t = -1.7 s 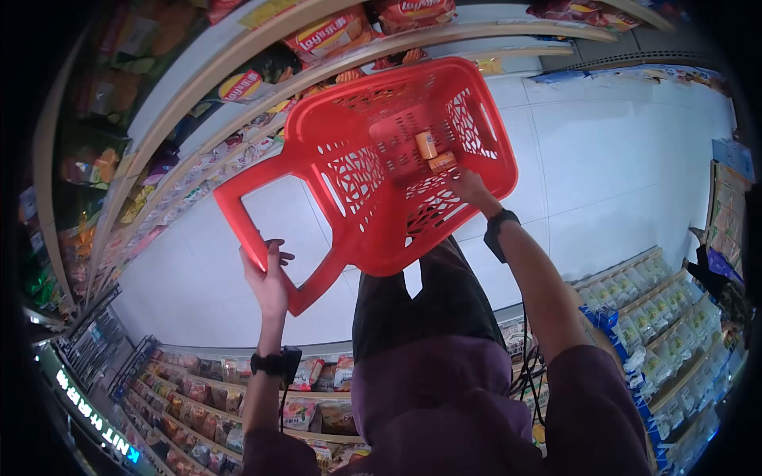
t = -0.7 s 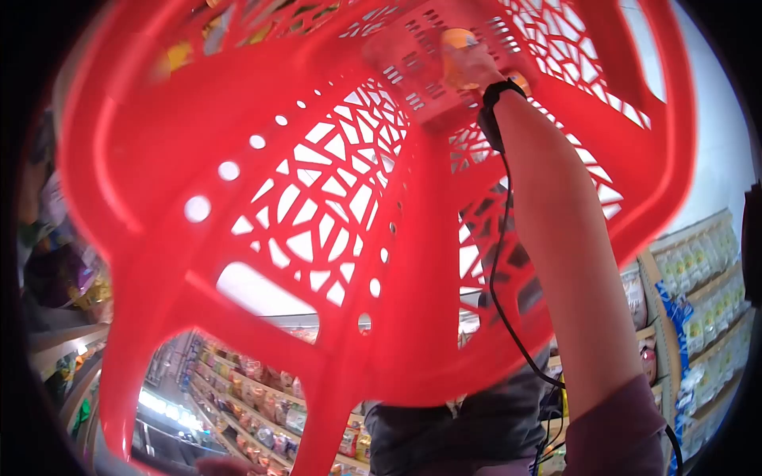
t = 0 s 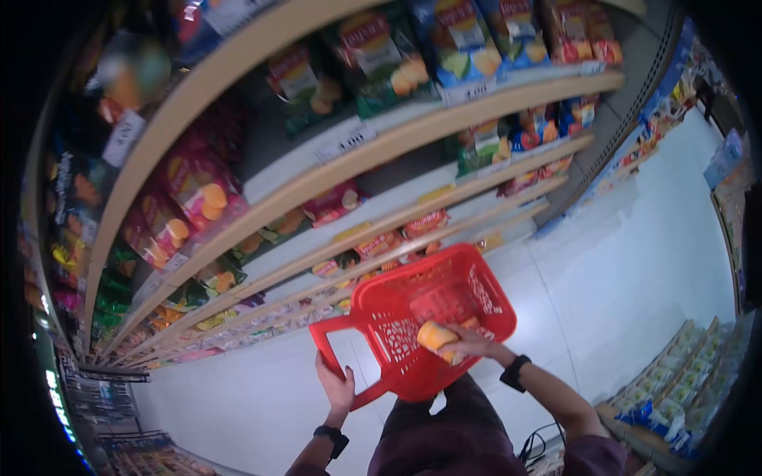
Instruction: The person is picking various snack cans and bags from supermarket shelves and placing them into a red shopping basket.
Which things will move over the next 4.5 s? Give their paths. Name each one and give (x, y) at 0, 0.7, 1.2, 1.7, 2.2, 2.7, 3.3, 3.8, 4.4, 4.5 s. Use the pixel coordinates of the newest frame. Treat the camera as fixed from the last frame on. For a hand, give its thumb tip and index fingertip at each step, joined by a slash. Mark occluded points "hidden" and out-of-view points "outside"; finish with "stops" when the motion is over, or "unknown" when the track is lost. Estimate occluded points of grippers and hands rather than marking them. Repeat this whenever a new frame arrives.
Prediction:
red plastic shopping basket: (429, 321) (366, 472) stops
orange Lay's chip can: (441, 342) (427, 384) (383, 358) (351, 402) (332, 402) (340, 428) (337, 435) (357, 410) (335, 401) (330, 396)
left hand: (347, 369)/(322, 352) (416, 384)/(414, 351) (374, 381)/(377, 330) (319, 427)/(318, 344) (285, 414)/(334, 373) (376, 454)/(349, 374) (345, 459)/(348, 395) (331, 440)/(386, 388) (371, 421)/(345, 373) (348, 413)/(334, 376)
right hand: (440, 350)/(440, 329) (423, 380)/(413, 376) (374, 293)/(357, 288) (349, 380)/(315, 358) (318, 392)/(307, 369) (342, 466)/(325, 439) outside/(289, 409) (327, 419)/(333, 342) (330, 418)/(313, 350) (336, 377)/(325, 343)

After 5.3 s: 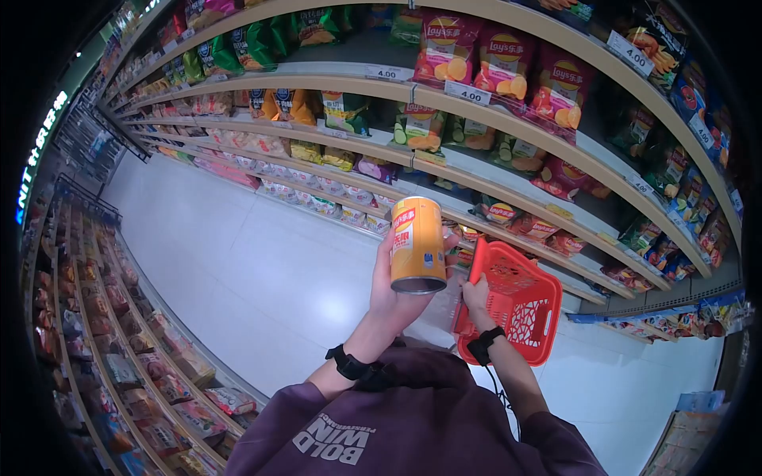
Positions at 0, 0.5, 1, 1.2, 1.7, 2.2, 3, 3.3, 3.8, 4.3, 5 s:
red plastic shopping basket: (512, 303) (516, 310) (533, 314) (534, 316) (531, 316) (533, 317) (543, 323) stops
orange Lay's chip can: (418, 245) (377, 199) (393, 198) (399, 198) (388, 211) (402, 210) (415, 221) (416, 227) (436, 217) (440, 217) (436, 209)
left hand: (390, 229)/(436, 223) (348, 186)/(396, 185) (374, 184)/(409, 184) (376, 187)/(411, 188) (379, 206)/(400, 199) (410, 238)/(392, 176) (410, 194)/(423, 196) (399, 192)/(422, 200) (410, 222)/(434, 236) (412, 234)/(433, 241) (401, 217)/(406, 190)
right hand: (461, 277)/(474, 273) (501, 287)/(517, 284) (528, 301)/(541, 299) (529, 302)/(543, 299) (528, 304)/(542, 303) (529, 304)/(542, 303) (429, 266)/(443, 224) (404, 252)/(422, 211) (404, 232)/(450, 186) (412, 242)/(445, 191) (393, 234)/(457, 187)

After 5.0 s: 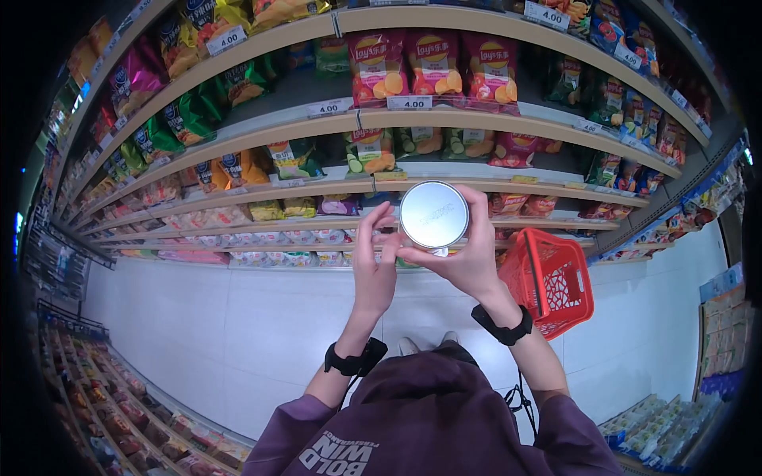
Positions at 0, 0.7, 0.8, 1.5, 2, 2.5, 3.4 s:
orange Lay's chip can: (433, 217) (433, 235) (431, 237) (435, 225) (408, 255) (415, 269) (534, 16)
left hand: (399, 237)/(394, 211) (415, 243)/(408, 205) (415, 244)/(407, 205) (410, 235)/(389, 197) (406, 240)/(411, 230) (416, 265)/(414, 262) (417, 265)/(431, 262)
right hand: (401, 254)/(446, 190) (400, 257)/(447, 198) (400, 259)/(445, 198) (431, 259)/(473, 221) (420, 271)/(422, 257) (420, 276)/(434, 250) (541, 6)/outside

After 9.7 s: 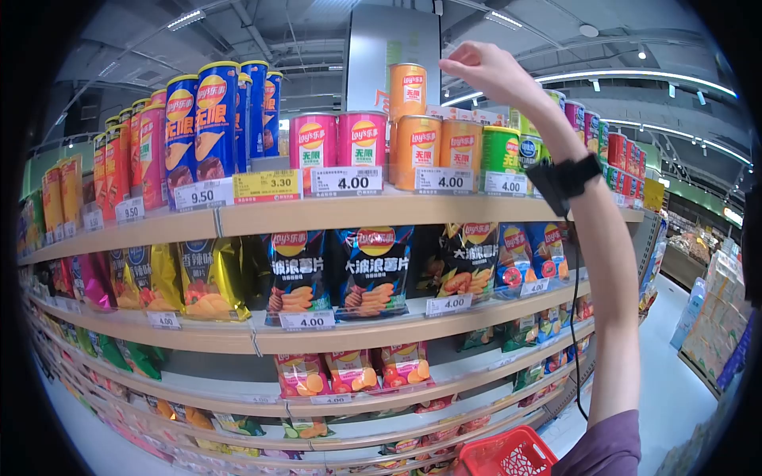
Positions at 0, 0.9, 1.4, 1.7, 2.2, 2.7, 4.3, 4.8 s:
red plastic shopping basket: (508, 457) (508, 457) (508, 457) (508, 457) (508, 457) (508, 457) hidden (532, 452)
orange Lay's chip can: hidden outside outside outside outside outside hidden (531, 444)

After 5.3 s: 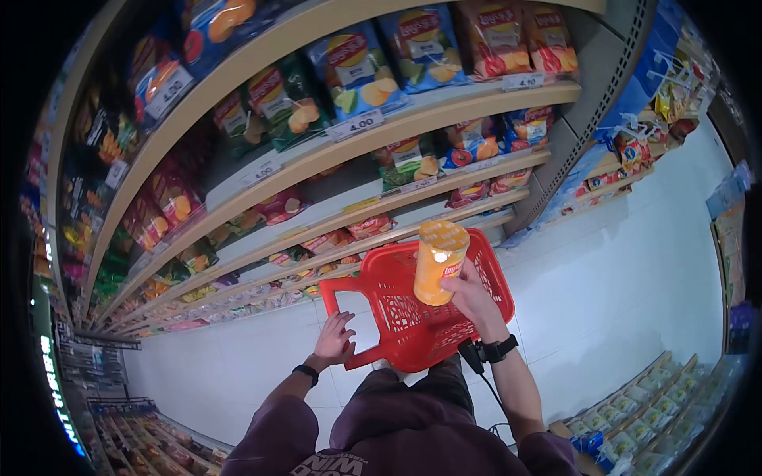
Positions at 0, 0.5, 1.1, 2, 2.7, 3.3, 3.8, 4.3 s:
red plastic shopping basket: (431, 300) (393, 329) (185, 428) stops
orange Lay's chip can: (439, 263) (266, 322) (185, 362) (169, 352) (169, 354) (171, 359) (184, 362) (181, 350)
left hand: (350, 344)/(353, 336) (348, 347)/(347, 333) (178, 368)/(171, 352) (156, 364)/(171, 356) (155, 368)/(163, 344) (168, 379)/(166, 351) (168, 356)/(182, 348) (167, 361)/(175, 338)
right hand: (439, 281)/(431, 250) (249, 368)/(246, 310) (168, 360)/(167, 343) (164, 370)/(160, 340) (167, 374)/(160, 345) (171, 386)/(159, 358) (174, 380)/(167, 365) (183, 382)/(175, 352)

